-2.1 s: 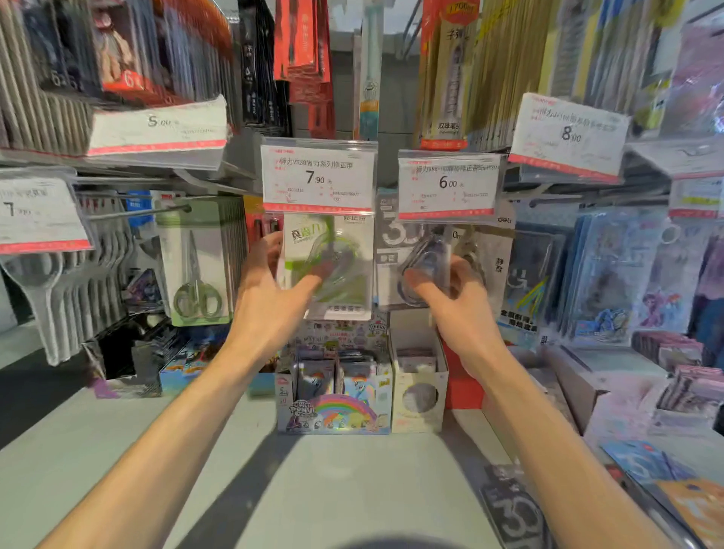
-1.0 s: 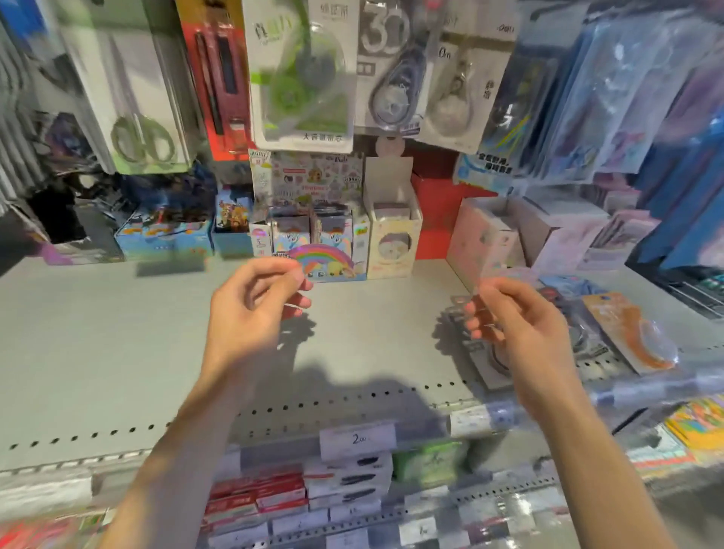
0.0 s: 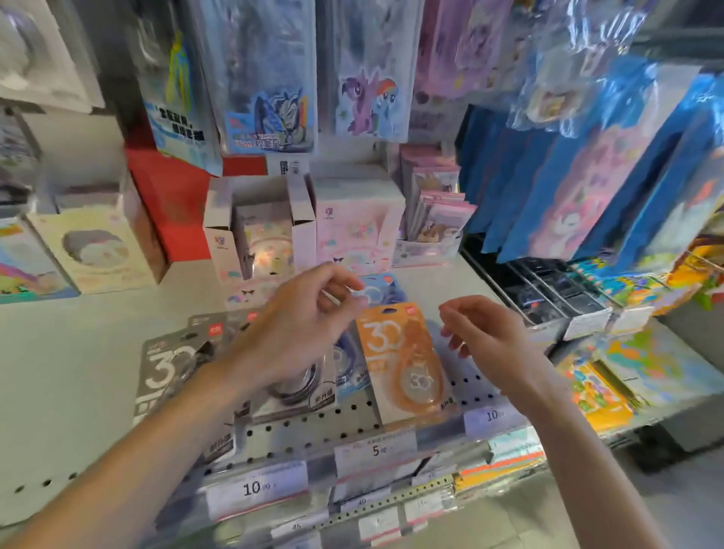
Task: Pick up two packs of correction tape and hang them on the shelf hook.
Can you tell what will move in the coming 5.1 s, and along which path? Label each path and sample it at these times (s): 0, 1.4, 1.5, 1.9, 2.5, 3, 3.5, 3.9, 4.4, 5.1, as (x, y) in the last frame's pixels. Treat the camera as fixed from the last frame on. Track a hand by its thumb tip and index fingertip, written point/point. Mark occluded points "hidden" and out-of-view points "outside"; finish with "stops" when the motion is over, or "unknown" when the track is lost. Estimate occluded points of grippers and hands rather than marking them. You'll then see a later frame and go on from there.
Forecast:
orange correction tape pack: (404, 362) (349, 261) (348, 261) (348, 264) (377, 262) (229, 308) hidden hidden hidden hidden
blue correction tape pack: (381, 291) (382, 313) (387, 314) (415, 269) (416, 262) (360, 271) outside outside outside outside
left hand: (363, 298)/(362, 290) (347, 259)/(331, 240) (346, 258)/(330, 239) (349, 252)/(330, 238) (397, 266)/(371, 246) (253, 308)/(217, 269) unknown
right hand: (444, 311)/(440, 314) (366, 326)/(389, 282) (374, 323)/(393, 278) (418, 277)/(430, 244) (434, 275)/(426, 249) (375, 300)/(374, 269) outside outside outside outside

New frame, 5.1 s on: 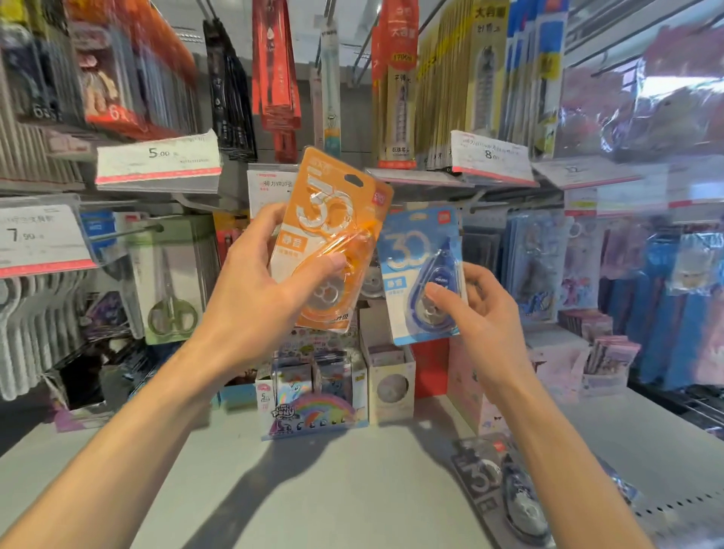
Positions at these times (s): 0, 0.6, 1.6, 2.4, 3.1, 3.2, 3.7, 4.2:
orange correction tape pack: (331, 240) (326, 241) (408, 291) (409, 260) (385, 261) (381, 258) (371, 258) (371, 260)
blue correction tape pack: (422, 274) (390, 259) (355, 223) (355, 223) hidden hidden hidden hidden
left hand: (340, 252)/(321, 214) (338, 254)/(322, 212) (384, 279)/(369, 244) (377, 230)/(383, 201) (349, 268)/(354, 260) (327, 277)/(320, 273) (313, 268)/(261, 238) (298, 274)/(271, 248)
right hand: (427, 288)/(439, 273) (391, 263)/(400, 250) (420, 310)/(423, 300) (425, 268)/(428, 260) (398, 265)/(403, 256) (393, 269)/(403, 257) (380, 265)/(394, 249) (387, 274)/(393, 260)

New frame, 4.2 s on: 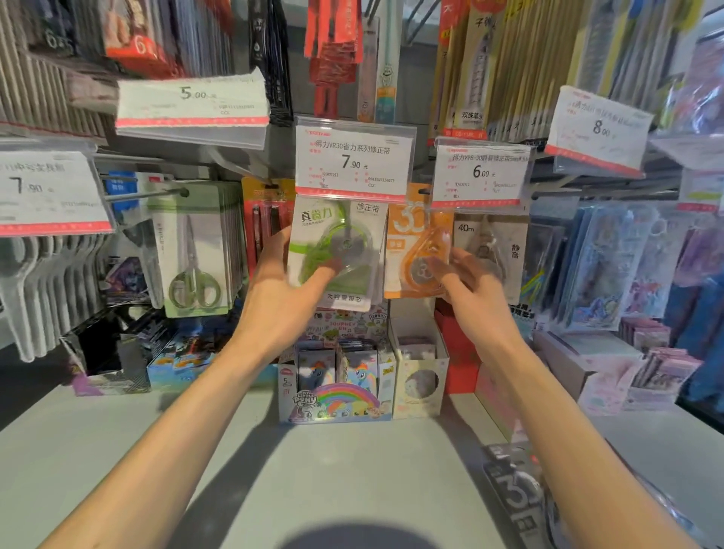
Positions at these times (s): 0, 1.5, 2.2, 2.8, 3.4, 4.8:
gray correction tape pack: (523, 498) (552, 526) (585, 424) (577, 423) (559, 400) (447, 298)
gray correction tape pack: hidden (621, 495) (643, 492) (598, 499) (626, 434) (565, 283)
left hand: (338, 255)/(309, 223) (519, 460)/(513, 467) (578, 422)/(546, 399) (568, 420)/(540, 399) (545, 395)/(524, 375) (435, 290)/(414, 271)
right hand: (434, 262)/(441, 246) (606, 441)/(604, 437) (585, 394)/(590, 399) (589, 437)/(601, 451) (631, 378)/(637, 383) (540, 292)/(536, 279)

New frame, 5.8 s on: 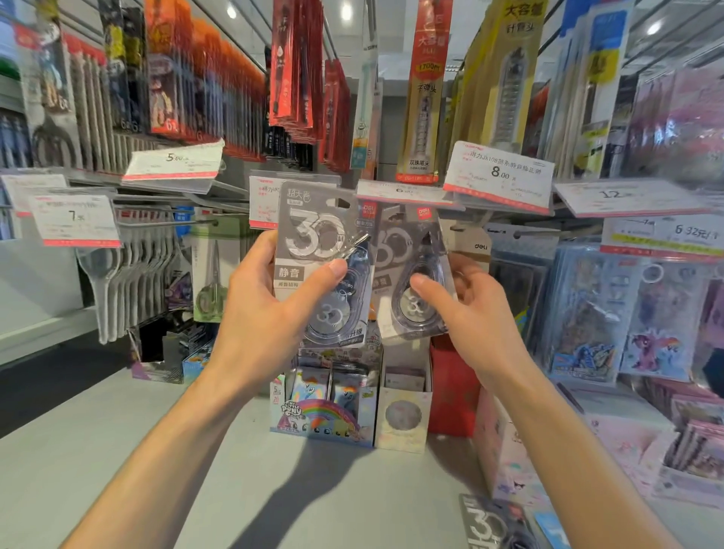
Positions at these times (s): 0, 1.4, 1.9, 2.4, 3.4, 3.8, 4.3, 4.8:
gray correction tape pack: (322, 266) (410, 314) (432, 312) (405, 273) (383, 277) stops
gray correction tape pack: (412, 275) hidden (401, 260) hidden hidden hidden hidden hidden
gray correction tape pack: (496, 525) (496, 525) (496, 525) (496, 525) (496, 525) (496, 525) outside (497, 520)
left hand: (337, 263)/(322, 235) (410, 294)/(388, 273) (373, 231)/(376, 228) (359, 206)/(364, 209) (362, 265)/(369, 262) (426, 386)/(429, 386) outside/(522, 542) outside/(493, 490)
right hand: (413, 276)/(424, 261) (428, 343)/(439, 326) (454, 330)/(460, 313) (426, 280)/(437, 256) (435, 323)/(433, 311) (559, 424)/(547, 425) (605, 534)/(598, 532) (543, 517)/(531, 513)

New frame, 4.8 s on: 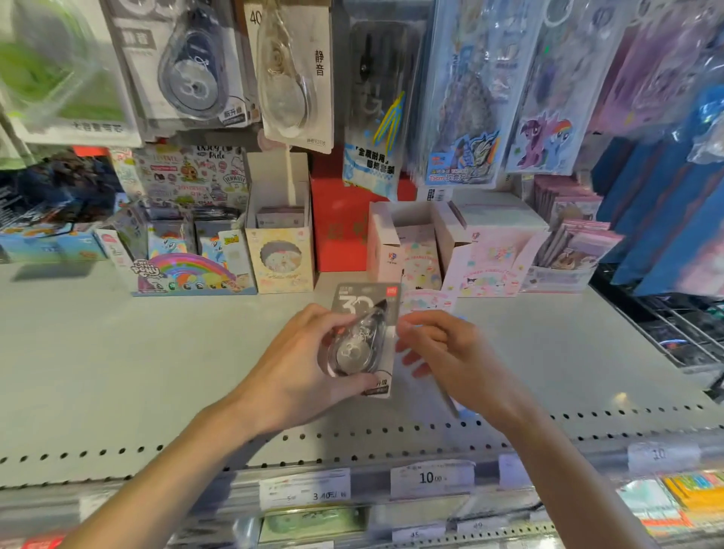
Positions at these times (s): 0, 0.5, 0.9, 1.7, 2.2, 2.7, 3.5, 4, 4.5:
gray correction tape pack: (362, 337) (349, 306) (366, 310) (370, 305) (288, 259) (201, 183) outside hidden outside
blue correction tape pack: (458, 402) (458, 402) (458, 402) (439, 316) (344, 261) (315, 174) hidden outside outside
left hand: (381, 379)/(362, 312) (355, 324)/(341, 290) (377, 324)/(365, 299) (384, 316)/(375, 286) (333, 280)/(315, 251) (249, 214)/(220, 181) outside outside outside
right hand: (401, 327)/(399, 325) (387, 309)/(388, 295) (479, 339)/(486, 325) (443, 341)/(466, 294) (374, 286)/(395, 242) (362, 235)/(374, 209) (190, 72)/(214, 44) (218, 110)/(232, 67) (165, 28)/outside

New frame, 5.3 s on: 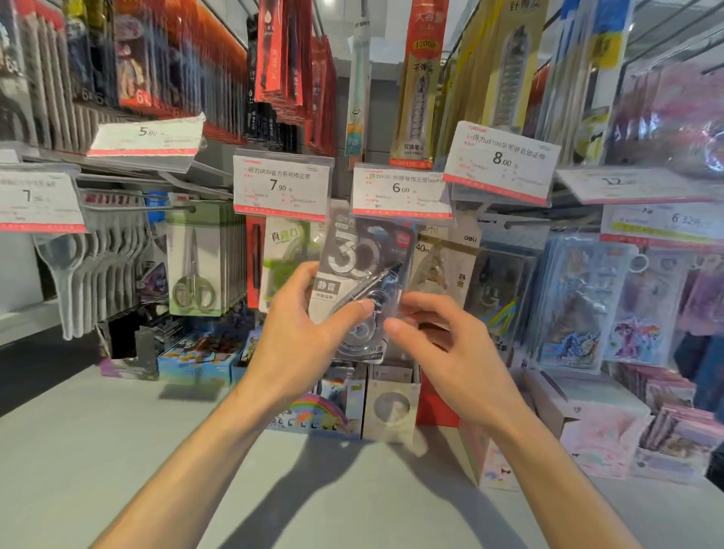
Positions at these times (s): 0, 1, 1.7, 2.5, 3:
gray correction tape pack: (360, 285) (400, 264) (374, 258) (386, 263) (380, 259)
left hand: (368, 303)/(352, 270) (364, 216)/(363, 192) (306, 270)/(287, 250) (308, 270)/(275, 240) (284, 281)/(261, 256)
right hand: (386, 322)/(393, 300) (421, 275)/(436, 258) (376, 278)/(408, 258) (386, 275)/(420, 264) (417, 296)/(425, 284)

